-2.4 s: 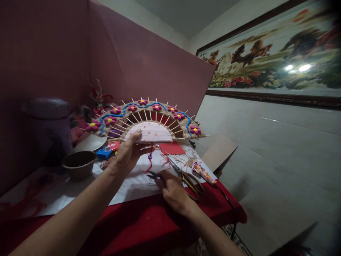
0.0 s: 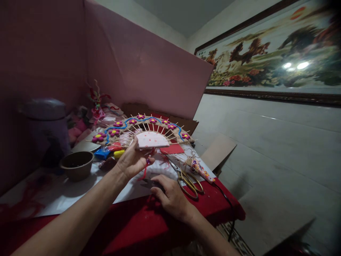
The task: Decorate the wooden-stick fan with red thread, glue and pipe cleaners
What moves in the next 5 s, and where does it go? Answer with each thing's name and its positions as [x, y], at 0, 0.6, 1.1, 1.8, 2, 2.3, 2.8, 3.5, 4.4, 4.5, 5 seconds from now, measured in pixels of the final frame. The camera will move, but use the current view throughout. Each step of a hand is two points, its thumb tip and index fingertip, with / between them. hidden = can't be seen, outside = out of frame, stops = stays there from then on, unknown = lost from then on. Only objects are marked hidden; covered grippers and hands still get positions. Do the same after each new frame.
dark blue thread snips: [153, 183] [155, 192] [152, 193] [159, 182] [156, 182] [153, 185] [147, 185] [148, 187] [144, 186] [143, 186] [149, 192]
right hand: [152, 188]/[150, 183] [154, 198]/[153, 193] [152, 198]/[150, 192] [157, 185]/[156, 181] [154, 186]/[154, 182] [151, 189]/[151, 184] [146, 190]/[145, 185] [146, 192]/[146, 191] [142, 191]/[142, 189] [141, 190]/[141, 190] [144, 198]/[146, 193]

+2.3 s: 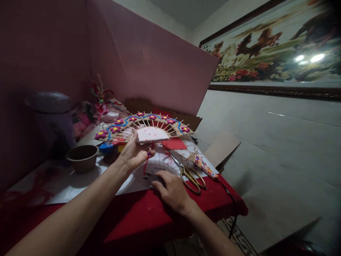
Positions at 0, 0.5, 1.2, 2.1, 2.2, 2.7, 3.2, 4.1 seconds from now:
dark blue thread snips: [156, 178] [150, 178] [151, 180] [147, 179] [146, 179] [152, 185] [156, 164] [166, 169]
right hand: [154, 182]/[154, 178] [149, 183]/[148, 178] [149, 185]/[148, 184] [145, 183]/[144, 182] [144, 183]/[144, 183] [146, 191]/[148, 186] [148, 172]/[149, 172] [158, 179]/[160, 177]

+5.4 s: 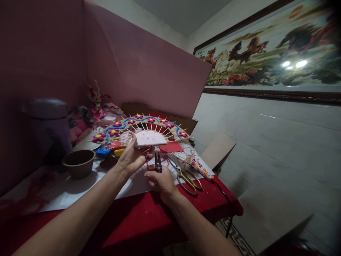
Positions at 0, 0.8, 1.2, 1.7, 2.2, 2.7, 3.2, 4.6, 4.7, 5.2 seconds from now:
decorated wooden-stick fan: [144, 131] [143, 131] [146, 129] [150, 126] [151, 121] [155, 122] [165, 120] [167, 121] [165, 121] [160, 123]
dark blue thread snips: [158, 161] [167, 176] [163, 177] [148, 181] [154, 184] stops
left hand: [136, 133]/[147, 135] [134, 134]/[147, 137] [137, 134]/[149, 135] [141, 133]/[149, 131] [139, 131]/[151, 129] [141, 135]/[150, 135] [154, 147]/[159, 148] [149, 150]/[149, 155] [149, 150]/[148, 155] [150, 150]/[148, 152]
right hand: [146, 174]/[150, 171] [157, 180]/[158, 183] [157, 178]/[157, 178] [152, 180]/[148, 176] [165, 142]/[160, 142] [161, 139]/[162, 137] [171, 137]/[170, 136] [172, 138]/[173, 135] [170, 139]/[173, 135] [167, 140]/[169, 137]

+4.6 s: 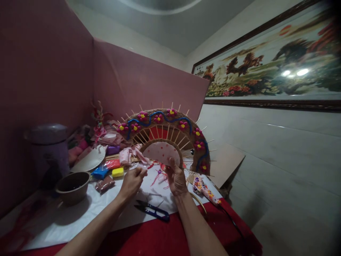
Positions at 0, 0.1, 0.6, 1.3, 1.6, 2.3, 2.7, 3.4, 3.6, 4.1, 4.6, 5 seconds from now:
decorated wooden-stick fan: [165, 139] [163, 139] [158, 142] [162, 142] [173, 140] [170, 141] [181, 138] [179, 137] [179, 137] [185, 139] stops
left hand: [147, 171]/[147, 176] [148, 171]/[146, 176] [148, 172]/[146, 174] [146, 170]/[144, 172] [144, 166]/[141, 175] [142, 168]/[144, 170] [143, 170]/[144, 176] [142, 164]/[145, 169] [143, 148]/[145, 152] unknown
right hand: [171, 158]/[173, 153] [169, 159]/[172, 153] [165, 160]/[168, 156] [168, 160]/[171, 153] [175, 158]/[179, 151] [173, 159]/[176, 152] [186, 156]/[185, 153] [186, 157]/[184, 155] [185, 156]/[183, 154] [188, 155]/[190, 153] [186, 156]/[188, 153] [185, 155]/[187, 152]

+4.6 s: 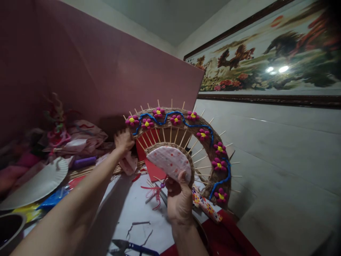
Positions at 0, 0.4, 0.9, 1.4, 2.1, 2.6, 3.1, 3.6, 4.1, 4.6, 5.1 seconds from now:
decorated wooden-stick fan: [177, 147] [177, 148] [178, 148] [181, 150] [170, 165] [165, 175] [160, 175] stops
ball of jute twine: hidden [125, 142] [92, 140] [95, 158] [100, 194] hidden hidden outside hidden hidden hidden
left hand: [137, 136]/[134, 131] [133, 145]/[128, 136] [98, 143]/[109, 130] unknown
right hand: [181, 170]/[183, 164] [180, 171]/[182, 163] [183, 172]/[184, 163] [185, 172]/[183, 167] [172, 167]/[170, 173] [159, 176]/[153, 174] [133, 131]/[130, 132] [137, 102]/[134, 95] [89, 200]/[94, 209] outside outside

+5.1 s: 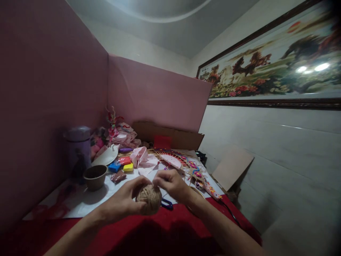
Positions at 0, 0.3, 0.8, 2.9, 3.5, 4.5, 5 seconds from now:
ball of jute twine: [149, 199] [145, 181] [149, 173] [140, 143] stops
pink patterned fabric scrap: [143, 159] [143, 159] [143, 159] [148, 159] [155, 158] [134, 122] [134, 122]
left hand: [146, 199]/[148, 185] [141, 182]/[147, 172] [149, 176]/[152, 168] [150, 151]/[150, 148] [150, 154]/[155, 149] [156, 134]/[155, 134] [165, 154]/[166, 156]
right hand: [152, 184]/[155, 192] [148, 174]/[152, 184] [154, 180]/[154, 188] [161, 169]/[163, 162] [160, 172]/[161, 164] [156, 182]/[151, 174] [158, 183]/[153, 175]

